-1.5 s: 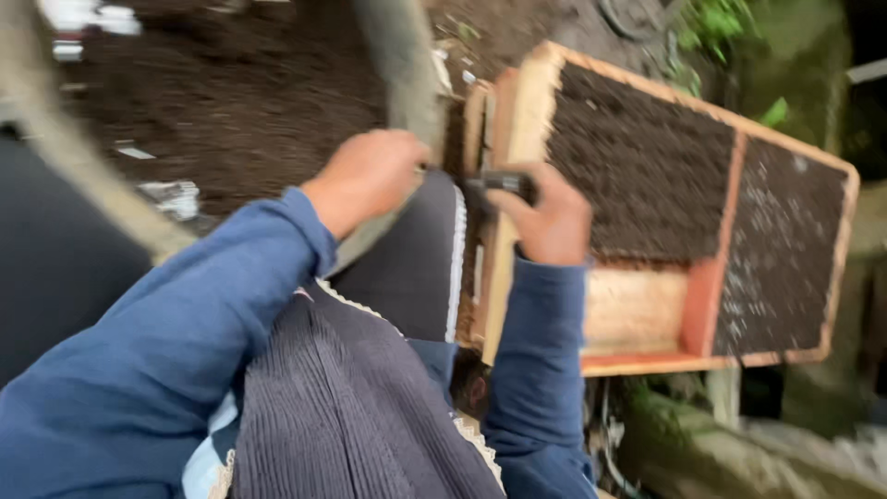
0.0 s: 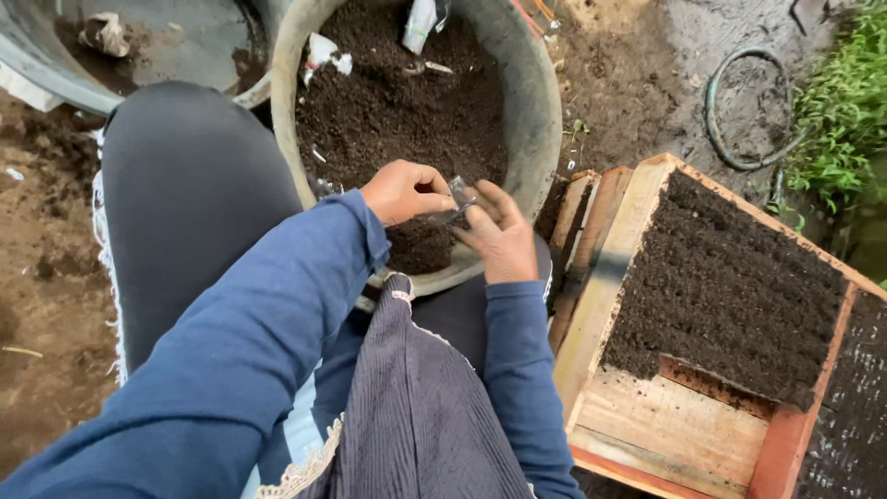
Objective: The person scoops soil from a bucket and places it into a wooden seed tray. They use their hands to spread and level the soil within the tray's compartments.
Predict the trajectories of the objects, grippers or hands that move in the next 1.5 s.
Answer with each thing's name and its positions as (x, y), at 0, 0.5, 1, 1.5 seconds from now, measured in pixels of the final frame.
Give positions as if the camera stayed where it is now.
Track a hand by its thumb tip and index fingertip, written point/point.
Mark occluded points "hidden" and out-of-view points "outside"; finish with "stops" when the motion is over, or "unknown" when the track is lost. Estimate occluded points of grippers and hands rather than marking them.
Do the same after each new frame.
left hand: (451, 201)/(447, 198) (460, 177)/(458, 179) (410, 174)/(413, 188) (433, 197)/(425, 205)
right hand: (468, 209)/(479, 187) (462, 197)/(468, 200) (435, 184)/(448, 170) (481, 185)/(483, 138)

